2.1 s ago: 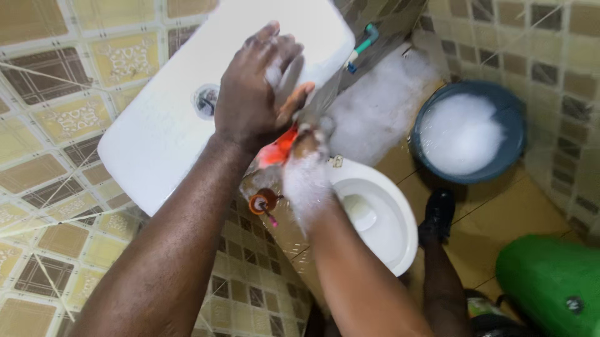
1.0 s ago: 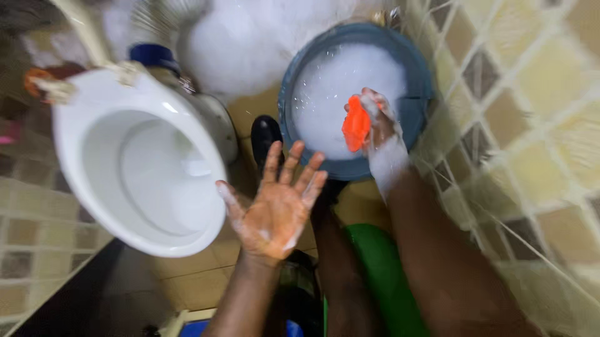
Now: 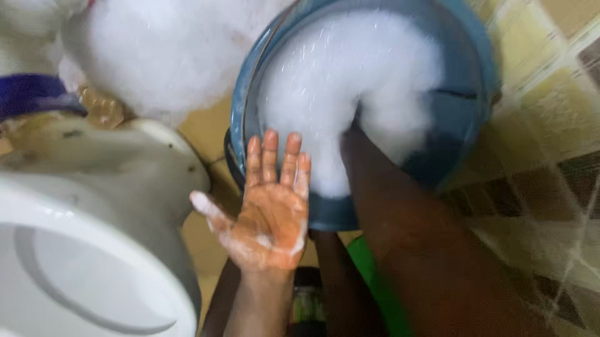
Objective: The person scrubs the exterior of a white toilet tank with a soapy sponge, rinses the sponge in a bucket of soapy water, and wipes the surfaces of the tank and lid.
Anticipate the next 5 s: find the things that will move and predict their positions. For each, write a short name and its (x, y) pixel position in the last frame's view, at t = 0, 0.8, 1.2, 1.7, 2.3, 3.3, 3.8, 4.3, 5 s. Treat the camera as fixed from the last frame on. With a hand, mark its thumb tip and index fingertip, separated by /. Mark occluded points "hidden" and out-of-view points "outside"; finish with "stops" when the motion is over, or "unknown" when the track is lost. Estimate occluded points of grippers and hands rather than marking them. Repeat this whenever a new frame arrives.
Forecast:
orange mesh sponge: hidden hidden hidden hidden hidden (363, 117) (288, 146) (288, 149) (375, 109)
left hand: (189, 200)/(258, 139) (190, 188)/(254, 135) (198, 183)/(261, 127) (187, 183)/(253, 125) (191, 178)/(247, 131) (354, 175)/(340, 137) (294, 166)/(282, 152) (298, 172)/(261, 143) (350, 171)/(328, 140)
right hand: (309, 90)/(307, 91) (308, 87)/(308, 89) (308, 87)/(308, 89) (322, 75)/(321, 76) (356, 88)/(353, 86) (351, 84)/(349, 81) (360, 46)/(356, 47) (350, 67)/(348, 70) (374, 117)/(367, 115)

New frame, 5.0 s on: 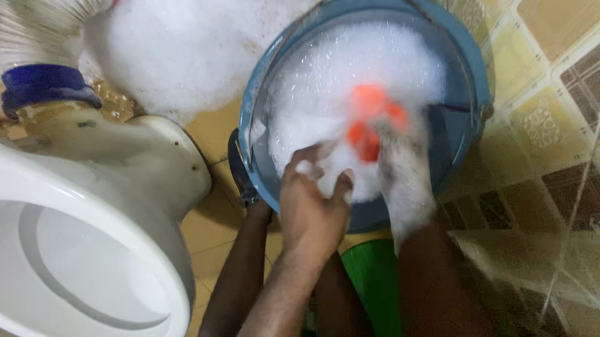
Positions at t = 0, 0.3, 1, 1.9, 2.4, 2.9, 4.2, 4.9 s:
orange mesh sponge: (373, 120) (340, 140) hidden hidden hidden hidden outside hidden
left hand: (348, 173)/(329, 143) (310, 153)/(296, 135) unknown
right hand: (372, 127)/(364, 125) (379, 137)/(370, 133) unknown

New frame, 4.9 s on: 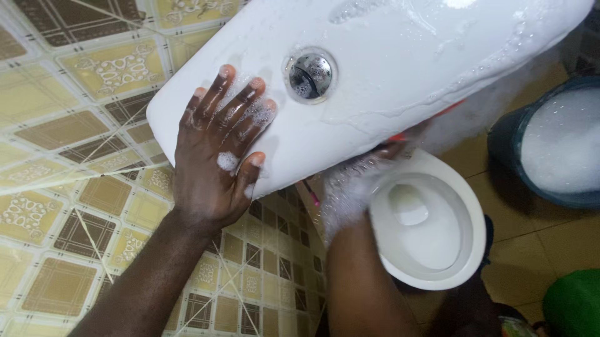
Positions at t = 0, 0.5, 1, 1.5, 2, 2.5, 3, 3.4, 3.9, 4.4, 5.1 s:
orange mesh sponge: (405, 134) (393, 134) (373, 138) (292, 182) (259, 183) (117, 199) (128, 189) (186, 189) (198, 170) (232, 150) (253, 171)
left hand: (258, 149)/(268, 104) (250, 163)/(259, 114) (250, 158)/(246, 112) (248, 163)/(250, 121) (233, 137)/(227, 100) (121, 217)/(129, 193) (165, 183)/(118, 163) (186, 201)/(183, 183) (175, 174)/(192, 148) (215, 146)/(223, 128) (237, 170)/(250, 153)
right hand: (306, 145)/(309, 131) (262, 189)/(271, 166) (252, 156)/(260, 138) (235, 200)/(239, 172) (217, 193)/(215, 170) (117, 179)/(96, 166) (150, 216)/(117, 189) (113, 200)/(81, 147) (123, 218)/(90, 166) (122, 218)/(94, 164) (131, 213)/(95, 160)

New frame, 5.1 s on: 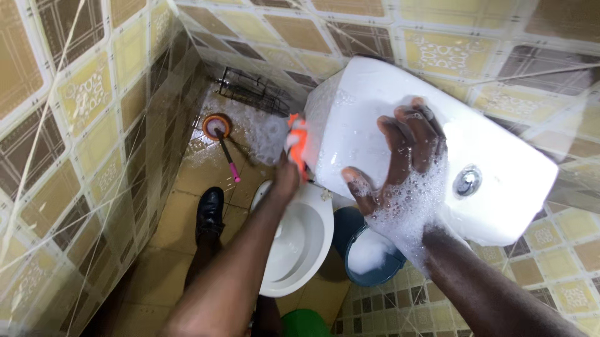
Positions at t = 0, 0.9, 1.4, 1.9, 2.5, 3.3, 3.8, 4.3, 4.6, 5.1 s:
orange mesh sponge: (298, 146) (310, 116) (315, 123) (318, 121) (312, 129) (296, 135) (305, 109) (309, 109) (293, 142) (305, 122)
left hand: (298, 138)/(301, 128) (312, 112)/(322, 93) (315, 125)/(318, 104) (323, 126)/(322, 94) (312, 116)/(331, 100) (296, 120)/(310, 116) (305, 104)/(319, 102) (308, 118)/(321, 111) (298, 133)/(311, 125) (315, 119)/(323, 106)

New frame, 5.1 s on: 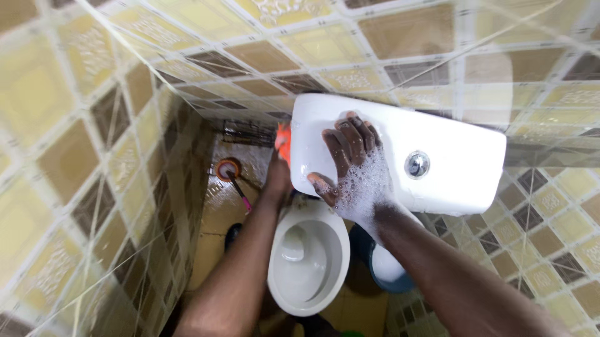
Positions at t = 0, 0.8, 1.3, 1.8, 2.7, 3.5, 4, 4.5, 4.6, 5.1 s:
orange mesh sponge: (283, 142) outside outside outside outside outside outside outside outside outside
left hand: (289, 138)/(297, 126) outside outside outside outside outside outside outside outside outside
right hand: (314, 179)/(330, 133) outside/(370, 314) outside outside outside outside outside outside outside outside

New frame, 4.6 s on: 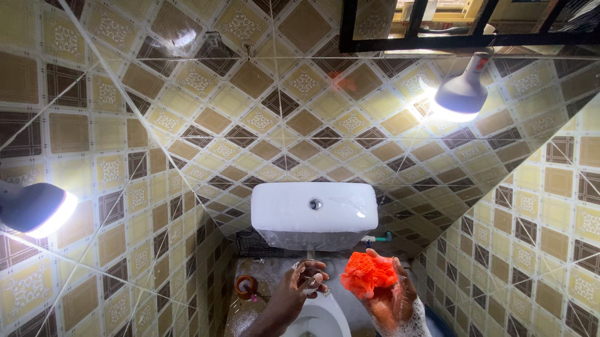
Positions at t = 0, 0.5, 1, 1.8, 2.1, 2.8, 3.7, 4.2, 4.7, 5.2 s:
orange mesh sponge: (369, 273) (365, 270) (370, 260) (371, 256) (373, 242) (370, 250) (392, 272) (367, 227) (321, 201) (329, 200)
left hand: (320, 274)/(323, 271) (322, 274)/(325, 272) (284, 253)/(314, 250) (273, 245)/(315, 240) (260, 242)/(307, 234) (257, 241)/(300, 232) (295, 245)/(309, 251) (287, 228)/(292, 229) (287, 206)/(272, 196) (291, 209)/(279, 194)
right hand: (400, 257)/(371, 254) (406, 256)/(369, 250) (426, 258)/(380, 242) (435, 258)/(384, 238) (434, 244)/(383, 224) (427, 247)/(381, 229) (408, 253)/(387, 257) (369, 216)/(369, 214) (334, 194)/(330, 189) (345, 196)/(343, 190)

